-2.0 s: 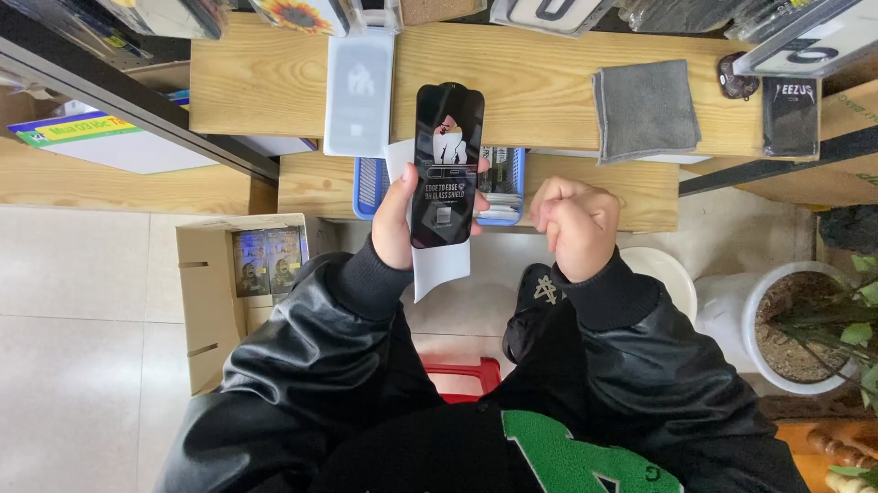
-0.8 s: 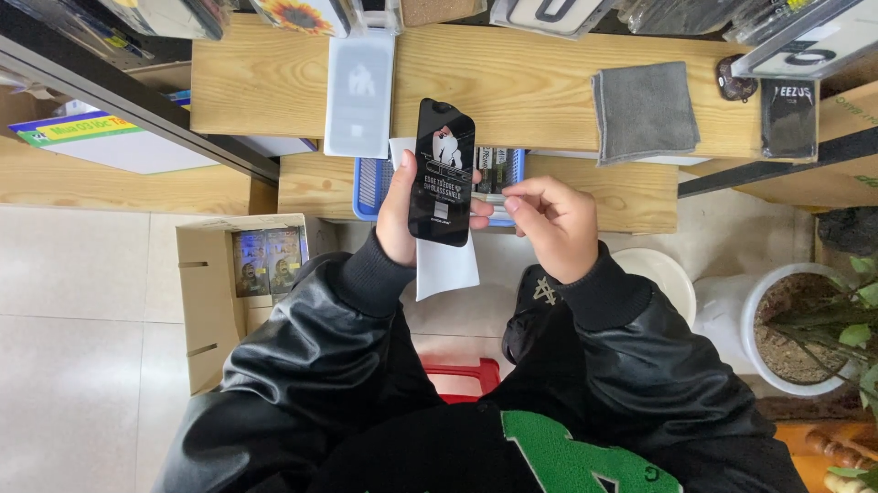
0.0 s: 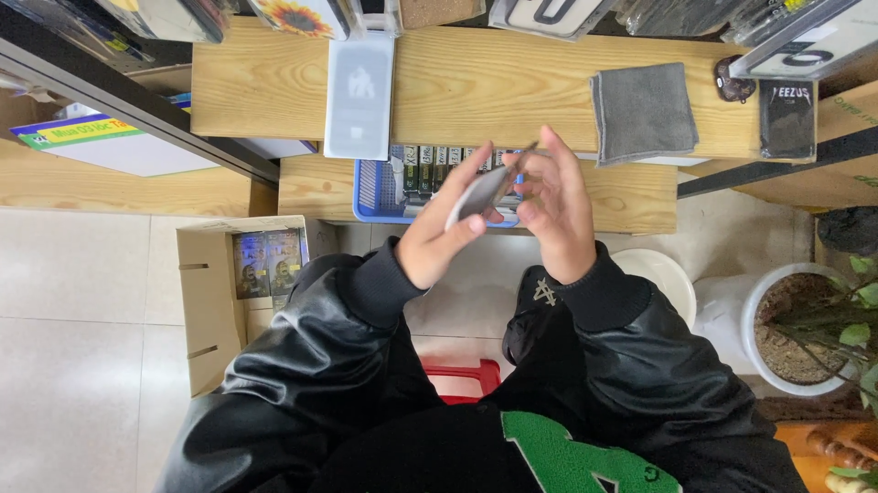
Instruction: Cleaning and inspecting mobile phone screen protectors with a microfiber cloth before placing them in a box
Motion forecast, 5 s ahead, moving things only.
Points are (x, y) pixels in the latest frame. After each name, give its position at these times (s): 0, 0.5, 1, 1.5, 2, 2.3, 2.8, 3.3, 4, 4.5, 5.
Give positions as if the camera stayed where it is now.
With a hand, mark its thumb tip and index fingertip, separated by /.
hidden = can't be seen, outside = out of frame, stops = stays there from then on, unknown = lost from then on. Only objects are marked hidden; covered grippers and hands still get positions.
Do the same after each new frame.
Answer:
black glass screen protector: (502, 178) (564, 198) (582, 181) (541, 185) hidden hidden hidden hidden hidden hidden hidden
translucent white sleeve: (475, 197) (482, 195) (481, 203) (492, 206) (485, 223) (480, 233) (461, 214) (472, 192) (503, 226) (475, 247) (445, 205)
left hand: (483, 219)/(487, 143) (478, 198)/(498, 177) (473, 195)/(488, 179) (483, 206)/(494, 195) (491, 204)/(488, 199) (491, 204)/(485, 200) (458, 169)/(453, 173) (446, 171)/(451, 190) (496, 204)/(483, 216) (467, 184)/(465, 224) (383, 143)/(405, 168)
right hand: (520, 206)/(544, 131) (600, 187)/(603, 126) (645, 174)/(622, 132) (542, 199)/(570, 135) (503, 206)/(506, 175) (497, 213)/(502, 196) (466, 243)/(459, 233) (454, 247)/(441, 251) (534, 184)/(529, 190) (506, 196)/(503, 214) (472, 237)/(470, 251)

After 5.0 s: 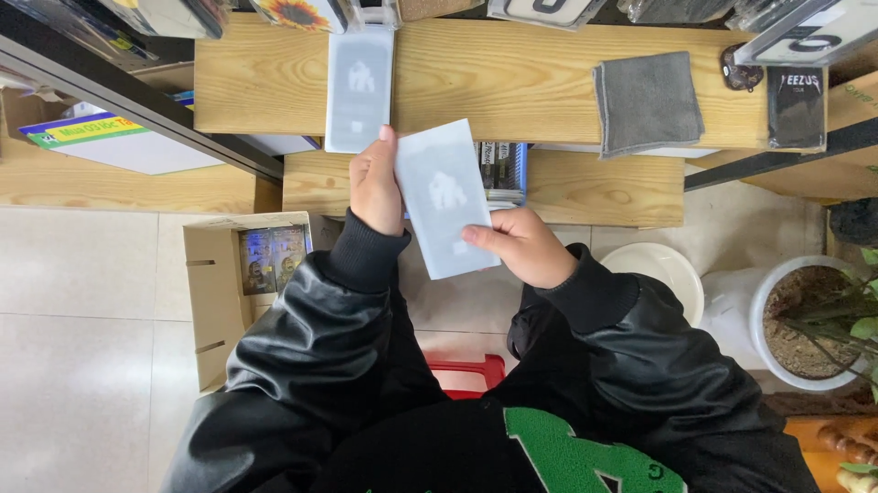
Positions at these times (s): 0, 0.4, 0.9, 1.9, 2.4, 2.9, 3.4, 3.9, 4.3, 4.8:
translucent white sleeve: (446, 199) (488, 148) (351, 90) hidden hidden hidden hidden hidden hidden hidden
stack of white sleeved screen protectors: (359, 88) (359, 88) (359, 88) (359, 88) (356, 60) (356, 63) (379, 69) (529, 99) (515, 93) (517, 88)
left hand: (383, 137)/(405, 162) (482, 190)/(479, 173) (338, 119)/(321, 77) (398, 88)/(357, 48) (393, 80)/(347, 48) (382, 100)/(342, 57) (402, 106)/(366, 58) (519, 154)/(491, 70) (482, 111)/(470, 66) (503, 107)/(473, 54)
right hand: (473, 230)/(471, 245) (492, 183)/(490, 205) (478, 216)/(472, 227) (481, 208)/(476, 211) (491, 148)/(484, 158) (482, 164)/(479, 167) (474, 177)/(472, 178) (513, 124)/(508, 122) (519, 102)/(519, 77) (521, 104)/(528, 68)

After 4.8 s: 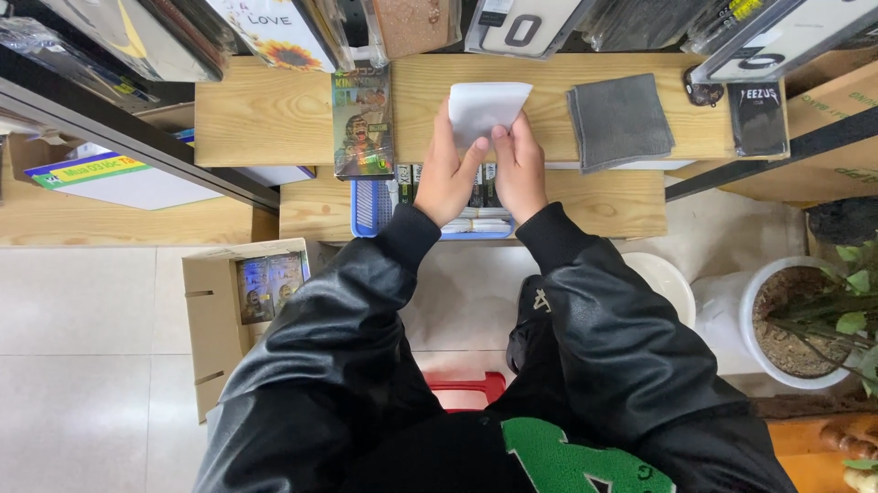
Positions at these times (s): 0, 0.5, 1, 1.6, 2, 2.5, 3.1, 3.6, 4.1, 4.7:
stack of white sleeved screen protectors: (486, 116) (484, 120) (460, 137) (444, 198) (450, 193) (453, 189) (451, 184) (449, 178) (456, 174) (457, 174)
left hand: (483, 132)/(453, 86) (484, 139)/(457, 101) (442, 143)/(439, 124) (447, 205)/(486, 184) (447, 213)/(470, 185) (437, 203)/(458, 171) (420, 190)/(448, 170) (409, 185)/(445, 166) (417, 187)/(435, 152) (467, 194)/(451, 165)
right hand: (501, 128)/(506, 96) (497, 135)/(496, 111) (477, 152)/(471, 163) (461, 230)/(466, 264) (471, 228)/(461, 266) (474, 223)/(456, 261) (476, 217)/(454, 254) (480, 210)/(457, 249) (479, 210)/(456, 249) (464, 218)/(470, 224)

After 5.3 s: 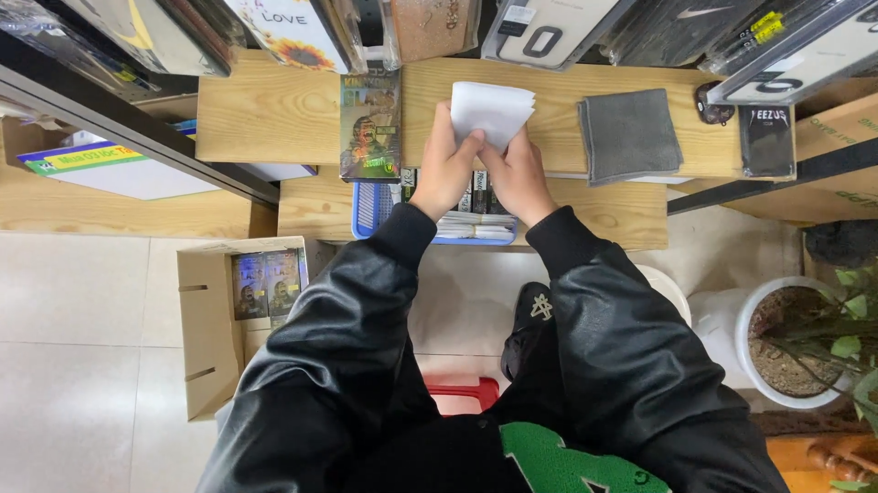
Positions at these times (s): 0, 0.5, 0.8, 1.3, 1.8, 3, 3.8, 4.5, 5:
stack of white sleeved screen protectors: (490, 116) (492, 118) (494, 124) (490, 125) (482, 162) (525, 154) (581, 134) (557, 173) (517, 192)
holographic green screen protector box: (370, 126) (370, 126) (370, 126) (370, 126) (370, 126) (463, 160) (449, 208) (465, 219) (467, 221)
left hand: (476, 130)/(471, 109) (490, 141)/(469, 100) (493, 145)/(464, 102) (478, 152)/(467, 112) (471, 163)/(463, 144) (478, 236)/(449, 145) (450, 204)/(439, 169) (464, 220)/(445, 182) (470, 219)/(451, 189)
right hand: (478, 140)/(492, 130) (496, 142)/(515, 106) (497, 144)/(514, 110) (498, 144)/(501, 127) (484, 175)/(485, 157) (513, 157)/(507, 150) (568, 153)/(559, 128) (526, 196)/(530, 184) (489, 207)/(512, 169)

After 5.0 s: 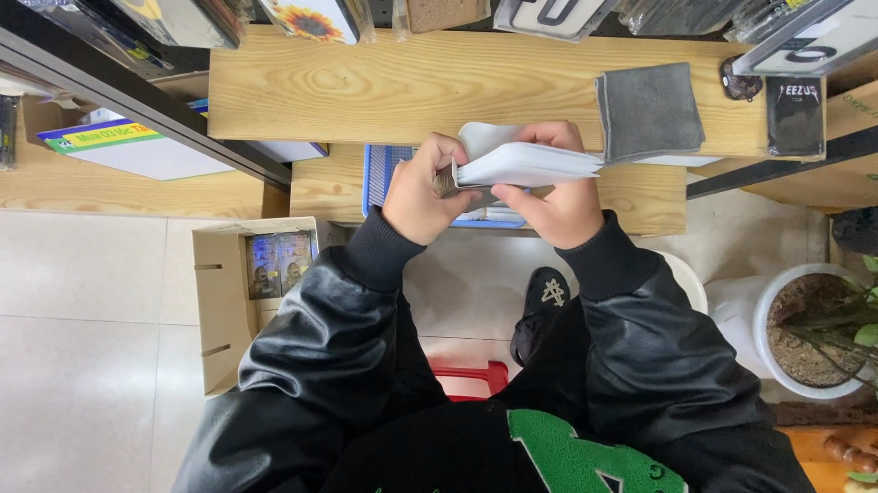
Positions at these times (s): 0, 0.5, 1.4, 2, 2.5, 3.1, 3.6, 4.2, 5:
stack of white sleeved screen protectors: (527, 166) (507, 165) hidden hidden hidden hidden hidden hidden hidden
holographic green screen protector box: (475, 196) (481, 195) (479, 218) (473, 235) (483, 241) stops
left hand: (478, 196)/(459, 164) (477, 191)/(455, 164) (471, 181)/(450, 155) (454, 163)/(464, 163) (467, 185)/(481, 171) (465, 184)/(485, 187) (471, 178)/(480, 172) (476, 194)/(486, 192) (453, 180)/(485, 204)
right hand: (497, 182)/(522, 142) (503, 181)/(516, 171) (520, 172)/(520, 154) (506, 183)/(505, 156) (529, 186)/(516, 176) (546, 187)/(518, 187) (522, 185)/(515, 179) (535, 191)/(515, 190) (514, 210)/(508, 204)

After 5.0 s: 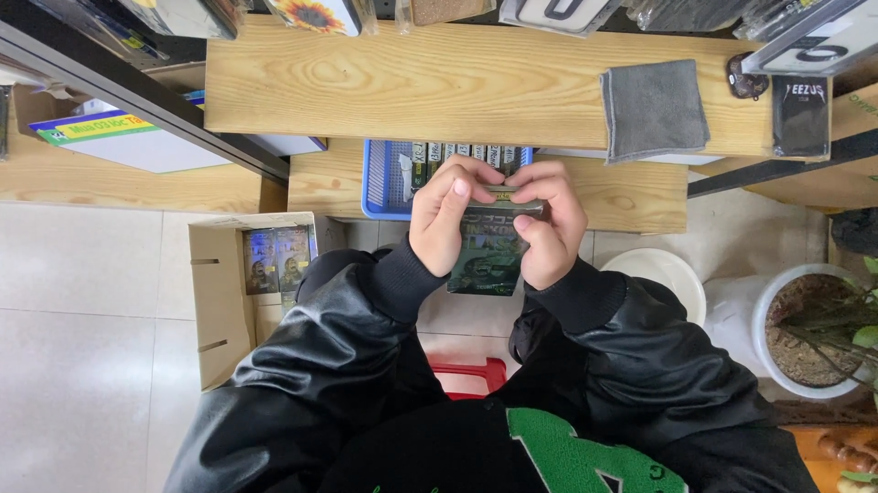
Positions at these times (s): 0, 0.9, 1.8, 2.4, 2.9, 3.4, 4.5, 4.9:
holographic green screen protector box: (488, 242) (461, 154) (478, 189) (477, 247) (475, 251) (504, 241) (490, 255) (500, 258)
gray microfiber cloth: (654, 110) (656, 107) (592, 144) (520, 206) (518, 212) (553, 184) (529, 206) (539, 205)
left hand: (458, 178)/(490, 203) (481, 188)/(454, 101) (485, 235)/(486, 149) (500, 280)/(511, 201) (496, 282)/(507, 214) (507, 292)/(522, 207) (499, 290)/(512, 213) (507, 306)/(519, 218)
right hand: (520, 210)/(513, 203) (651, 116)/(653, 138) (591, 172)/(627, 139) (544, 283)/(519, 237) (547, 292)/(517, 247) (575, 208)/(562, 193) (568, 286)/(527, 220) (576, 255)/(537, 203)

